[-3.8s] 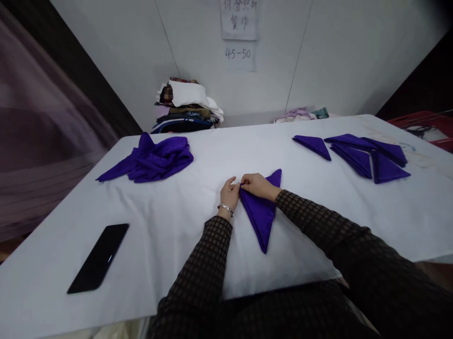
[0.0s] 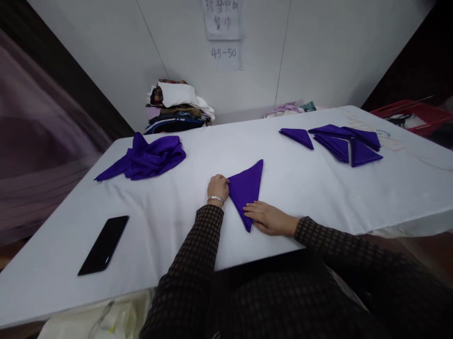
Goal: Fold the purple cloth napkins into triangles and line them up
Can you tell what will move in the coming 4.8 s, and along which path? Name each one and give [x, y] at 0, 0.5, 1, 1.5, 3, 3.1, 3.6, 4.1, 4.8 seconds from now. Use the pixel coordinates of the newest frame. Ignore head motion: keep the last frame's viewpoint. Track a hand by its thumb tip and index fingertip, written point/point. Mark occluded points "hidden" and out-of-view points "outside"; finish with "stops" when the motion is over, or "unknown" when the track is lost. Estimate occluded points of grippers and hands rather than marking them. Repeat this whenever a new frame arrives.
left hand: [225, 183]/[231, 183] [223, 188]/[229, 184] [223, 188]/[228, 184] [223, 196]/[229, 193] [224, 200]/[228, 196] stops
right hand: [255, 223]/[243, 216] [264, 220]/[253, 213] [248, 229]/[252, 211] [277, 215]/[271, 198] [285, 215]/[283, 219] [284, 210]/[279, 208] [269, 189]/[259, 176] [273, 233]/[263, 210] [273, 206]/[258, 204]

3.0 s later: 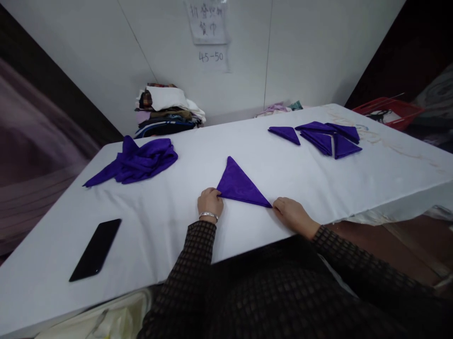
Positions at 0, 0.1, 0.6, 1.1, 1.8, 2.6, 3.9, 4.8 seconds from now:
left hand: [217, 198]/[222, 194] [217, 197]/[222, 195] [216, 198]/[222, 195] [216, 199]/[221, 195] [218, 201]/[221, 195] [225, 205]/[224, 203] [223, 197]/[224, 202] [224, 198]/[224, 202]
right hand: [276, 207]/[275, 212] [274, 203]/[270, 202] [258, 182]/[248, 171] [265, 225]/[255, 205] [265, 200]/[250, 199] unknown

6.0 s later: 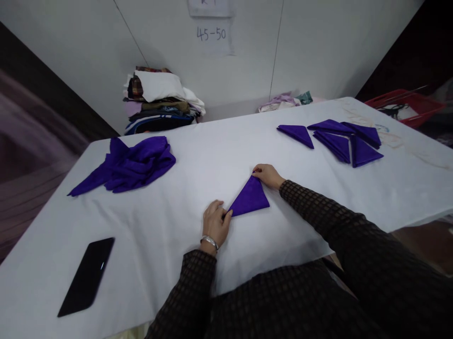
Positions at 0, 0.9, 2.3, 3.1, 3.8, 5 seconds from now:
right hand: [254, 174]/[252, 174] [258, 175]/[250, 173] [254, 174]/[252, 175] [228, 229]/[225, 204] [235, 214]/[240, 190] [258, 180]/[255, 174]

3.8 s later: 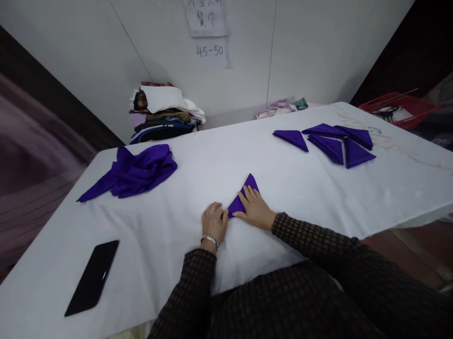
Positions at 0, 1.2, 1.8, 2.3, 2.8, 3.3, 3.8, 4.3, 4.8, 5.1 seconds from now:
left hand: [226, 211]/[227, 216] [226, 211]/[227, 216] [223, 213]/[224, 217] [220, 211]/[221, 211] [221, 220]/[222, 218] [219, 220]/[223, 220] [230, 208]/[229, 200] [257, 211]/[247, 193] [258, 211]/[248, 193] unknown
right hand: [233, 215]/[239, 193] [256, 182]/[253, 177] [254, 182]/[251, 180] [255, 183]/[252, 181] [255, 183]/[251, 181] [255, 183]/[251, 180] [254, 183]/[251, 181] [254, 182]/[251, 181] [256, 174]/[252, 174] [252, 175]/[247, 175]

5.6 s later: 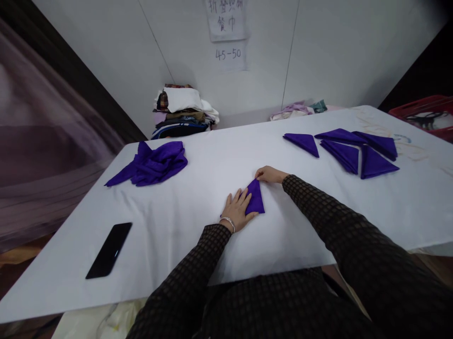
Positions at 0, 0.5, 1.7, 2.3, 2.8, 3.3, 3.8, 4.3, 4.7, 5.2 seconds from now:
purple cloth napkin: [253, 200] [253, 199] [253, 205] [248, 205] [252, 204] [244, 206] [245, 205] [248, 204] stops
left hand: [257, 212]/[251, 194] [257, 212]/[253, 195] [257, 214]/[253, 196] [244, 226]/[238, 206] [256, 204]/[249, 189] [268, 204]/[252, 182] [268, 207]/[250, 185] [252, 222]/[234, 204] [244, 218]/[227, 206] [246, 197]/[238, 186]
right hand: [258, 179]/[255, 181] [253, 175]/[250, 176] [240, 189]/[239, 179] unknown

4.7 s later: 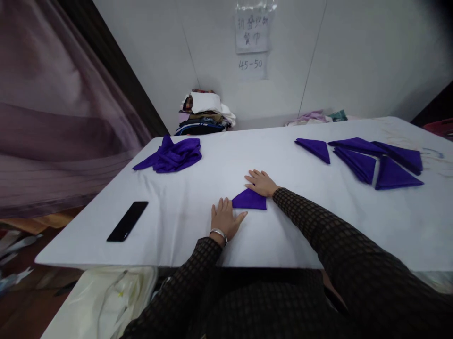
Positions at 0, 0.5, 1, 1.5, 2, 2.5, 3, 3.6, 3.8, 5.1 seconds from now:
left hand: [245, 211]/[232, 199] [250, 192]/[244, 183] [249, 193]/[242, 183] [249, 192]/[242, 181] [249, 193]/[247, 183] [249, 194]/[250, 184] [249, 194]/[250, 185] [248, 196]/[251, 187] [249, 195]/[251, 186] [249, 206]/[250, 192]
right hand: [245, 186]/[241, 177] [245, 183]/[242, 176] [247, 177]/[249, 169] [250, 172]/[253, 165] [250, 171]/[253, 165] [250, 171]/[253, 164] [251, 169]/[256, 164] [235, 189]/[234, 180] [240, 187]/[238, 178] [269, 190]/[257, 185]

